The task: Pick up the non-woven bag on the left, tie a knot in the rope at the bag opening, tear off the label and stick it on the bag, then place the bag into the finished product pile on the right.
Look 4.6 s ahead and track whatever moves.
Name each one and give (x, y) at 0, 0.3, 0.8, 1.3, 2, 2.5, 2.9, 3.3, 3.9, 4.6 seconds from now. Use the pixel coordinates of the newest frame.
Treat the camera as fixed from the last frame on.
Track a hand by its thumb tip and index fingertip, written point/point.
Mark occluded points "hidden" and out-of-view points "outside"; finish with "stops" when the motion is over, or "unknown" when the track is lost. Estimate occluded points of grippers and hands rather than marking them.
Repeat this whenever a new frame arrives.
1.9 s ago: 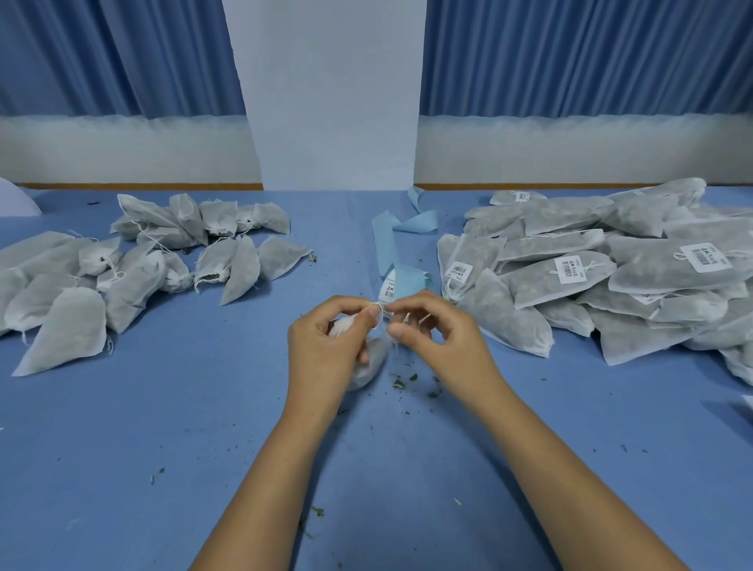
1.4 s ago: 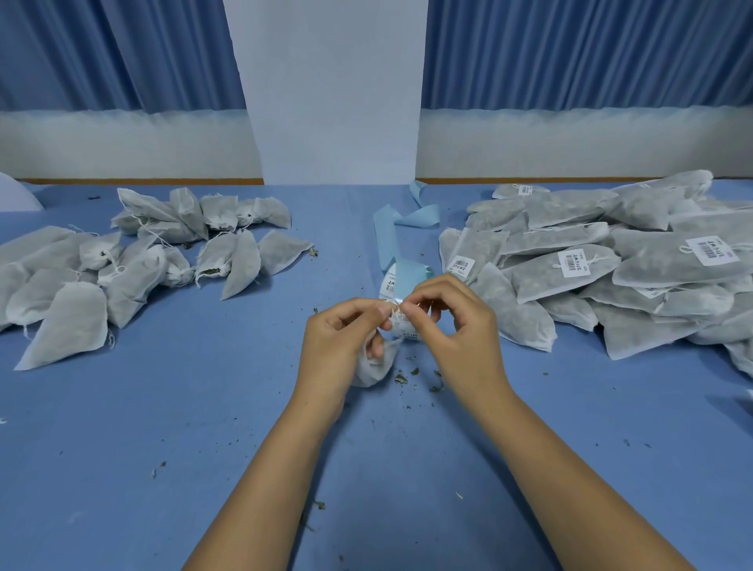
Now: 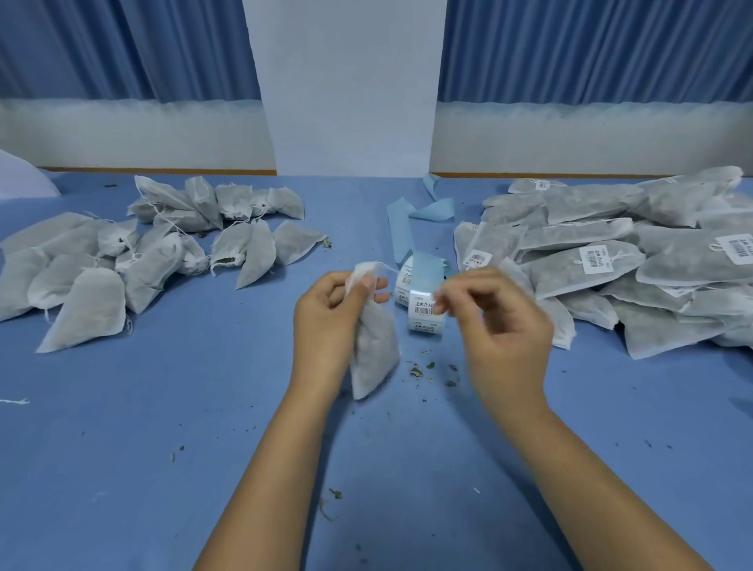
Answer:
white non-woven drawstring bag: (372, 332) (357, 321) (378, 304) (381, 272) (410, 293) (349, 274) (395, 277) (391, 285) (407, 305) (423, 308)
roll of barcode labels with blue backing: (420, 286) (420, 286) (420, 286) (424, 288) (427, 279) (423, 284) (436, 281) (429, 281) stops
white barcode label: hidden hidden hidden (425, 306) (427, 318) (427, 318) (425, 301) (452, 293) (418, 303) (428, 296)
left hand: (369, 279)/(375, 286) (340, 263)/(357, 262) (397, 293)/(363, 250) (385, 297)/(404, 301) (421, 327)/(420, 320) (358, 270)/(364, 266) (414, 300)/(412, 278) (385, 290)/(398, 258) (436, 326)/(424, 257) (415, 277)/(390, 228)
right hand: (448, 284)/(438, 294) (380, 332)/(378, 339) (397, 322)/(394, 325) (426, 324)/(428, 314) (435, 325)/(430, 323) (444, 299)/(454, 313) (440, 296)/(436, 311) (464, 279)/(475, 294) (426, 305)/(439, 310) (437, 287)/(441, 304)

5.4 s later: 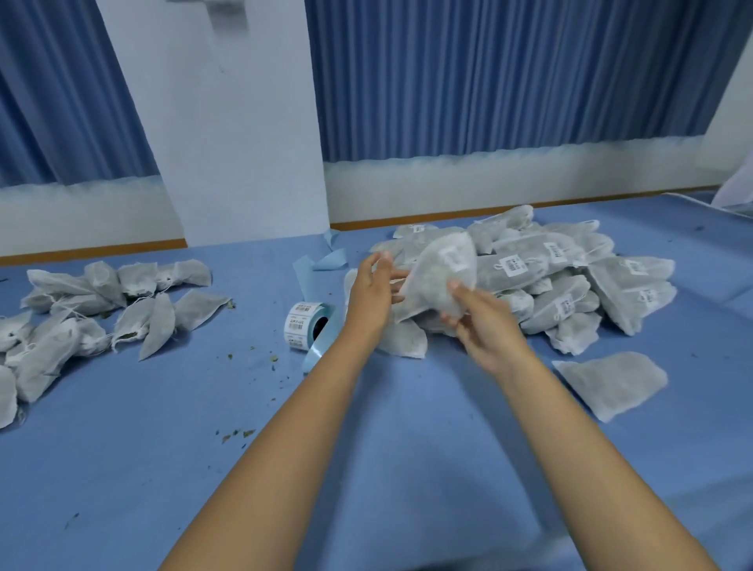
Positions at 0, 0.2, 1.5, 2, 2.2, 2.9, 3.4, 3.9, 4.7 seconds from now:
white non-woven drawstring bag: (438, 276) (515, 213) hidden hidden hidden hidden hidden hidden hidden
white barcode label: (454, 258) (519, 203) hidden hidden hidden hidden hidden hidden hidden
heap of unlabelled white bags: (77, 320) (77, 320) (30, 324) (52, 329) (86, 330) (84, 370) (33, 377) (37, 377) (4, 374)
left hand: (387, 253)/(389, 255) (391, 245)/(405, 247) (36, 338)/(41, 339) (13, 275)/(13, 294) (50, 278)/(37, 263) (40, 316)/(48, 338) outside outside (135, 344)/(111, 303)
right hand: (447, 285)/(442, 285) (487, 242)/(479, 243) (128, 322)/(148, 318) (163, 250)/(156, 265) (141, 250)/(159, 248) (92, 316)/(96, 317) outside (17, 356)/(6, 349) (188, 333)/(194, 340)

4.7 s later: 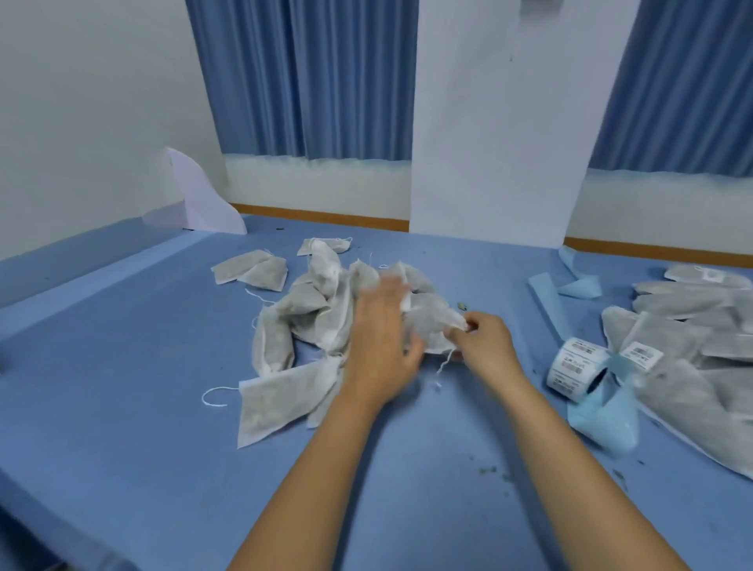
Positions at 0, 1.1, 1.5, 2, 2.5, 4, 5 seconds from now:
white non-woven drawstring bag: (433, 324) (513, 391) (513, 402) (529, 411) (534, 411) (530, 419) (521, 375)
left hand: (414, 330)/(406, 284) (568, 375)/(563, 381) (555, 351)/(572, 346) (584, 398)/(588, 399) (573, 372)/(582, 379) (575, 371)/(589, 379) (502, 314)/(526, 307)
right hand: (452, 332)/(456, 341) (620, 358)/(610, 362) (564, 380)/(559, 392) (596, 369)/(599, 372) (571, 370)/(571, 380) (592, 373)/(602, 364) (540, 399)/(547, 388)

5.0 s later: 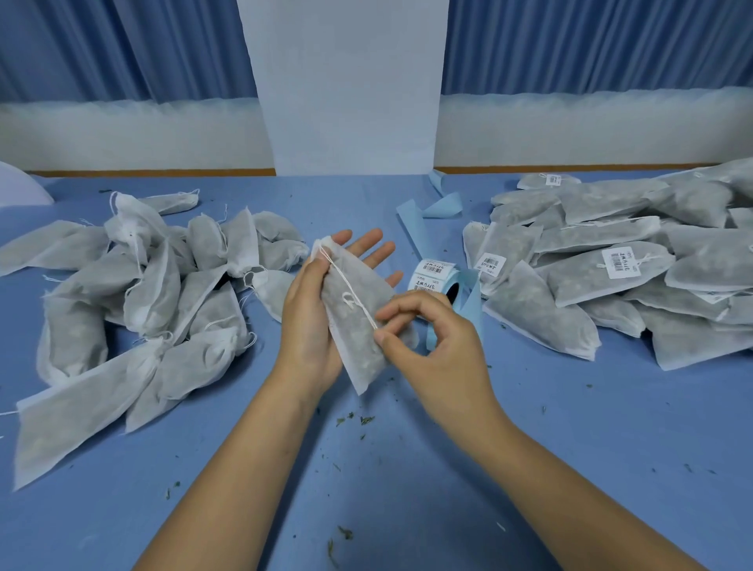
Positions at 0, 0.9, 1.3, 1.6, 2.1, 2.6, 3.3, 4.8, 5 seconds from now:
white non-woven drawstring bag: (356, 312) (361, 302) (382, 273) (397, 279) (422, 288) (410, 289) (375, 280) (381, 304) (395, 308)
roll of barcode labels with blue backing: (434, 286) (434, 286) (438, 292) (453, 294) (453, 292) (451, 284) (443, 287) (435, 290) (451, 292)
white barcode label: hidden hidden hidden hidden (442, 320) (431, 314) (435, 303) (462, 288) (423, 329)
left hand: (331, 246)/(358, 234) (362, 282)/(314, 210) (388, 295)/(411, 291) unknown
right hand: (378, 333)/(378, 321) (449, 308)/(480, 315) (454, 329)/(448, 313) (458, 310)/(440, 297) (451, 296)/(449, 309) (436, 321)/(445, 309) (446, 312)/(457, 307) (465, 286)/(477, 312) (419, 320)/(450, 348)

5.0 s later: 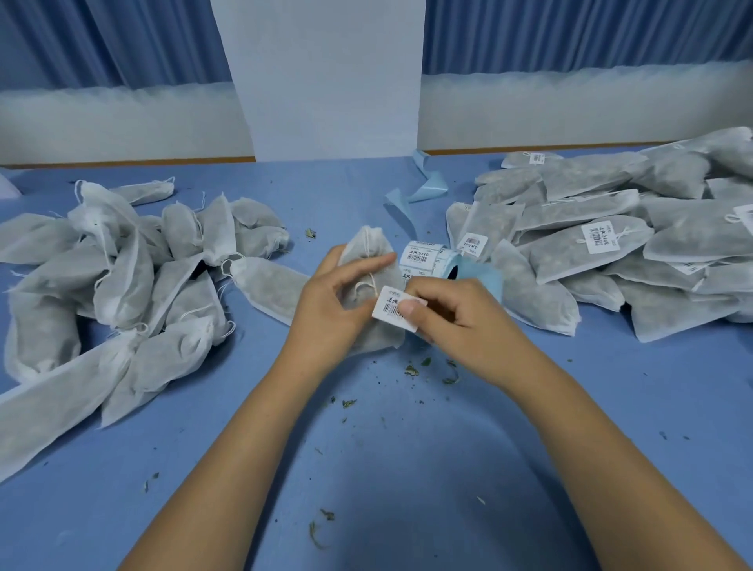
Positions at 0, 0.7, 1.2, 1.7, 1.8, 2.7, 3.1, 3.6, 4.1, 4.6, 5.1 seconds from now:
white non-woven drawstring bag: (372, 290) (388, 300) (408, 264) (591, 209) (684, 178) (680, 188) stops
white non-woven drawstring bag: (268, 288) (268, 288) (268, 288) (268, 288) (268, 288) (334, 332) (349, 334) (349, 330) (344, 302) (357, 340) (355, 337)
white barcode label: (398, 308) (391, 297) (402, 265) (615, 184) (703, 162) (686, 172) stops
left hand: (386, 296)/(396, 254) (395, 288)/(404, 244) (412, 244)/(359, 169) (488, 214)/(478, 178) (453, 226)/(447, 197) (340, 304)/(325, 303) (360, 303)/(390, 288) (399, 282)/(389, 300) (381, 268)/(393, 258) (412, 288)/(414, 289) (391, 263)/(399, 269)
right hand: (396, 301)/(427, 328) (391, 299)/(431, 306) (417, 254)/(425, 263) (598, 228)/(598, 235) (644, 206)/(639, 208) (406, 285)/(384, 262) (393, 307)/(364, 255) (414, 274)/(409, 286) (392, 293)/(385, 297) (426, 263)/(426, 270) (400, 268)/(395, 281)

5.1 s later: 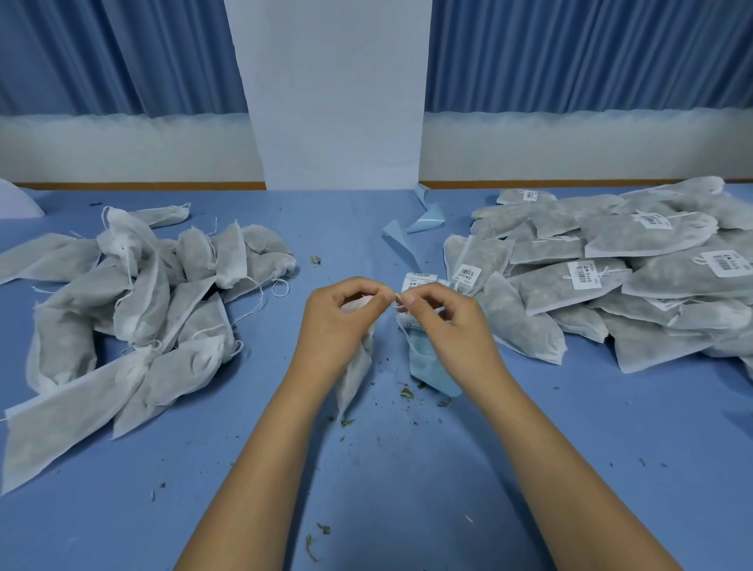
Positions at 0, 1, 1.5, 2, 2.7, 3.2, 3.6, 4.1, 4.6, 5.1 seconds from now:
white non-woven drawstring bag: (355, 359) (357, 372) (361, 332) (373, 317) (391, 304) (380, 321) (342, 278) (396, 305) (351, 317) (380, 311)
roll of barcode labels with blue backing: (421, 294) (421, 294) (421, 294) (421, 294) (428, 302) (423, 294) (430, 298) (431, 293) (435, 294) (436, 289)
white barcode label: hidden hidden hidden hidden hidden (420, 321) (409, 302) (411, 319) (360, 285) (434, 290)
left hand: (391, 292)/(397, 298) (393, 293)/(401, 295) (355, 287)/(354, 320) (381, 295)/(355, 238) (392, 322)/(408, 314) (409, 309)/(410, 323) (378, 288)/(369, 274) (405, 323)/(407, 314) (347, 277)/(358, 268) (401, 309)/(411, 278)
right hand: (399, 297)/(394, 309) (457, 275)/(452, 282) (393, 302)/(391, 312) (386, 324)/(388, 328) (441, 351)/(447, 313) (419, 352)/(417, 328) (424, 316)/(422, 318) (415, 325)/(407, 331) (446, 314)/(459, 314) (415, 294)/(407, 323)

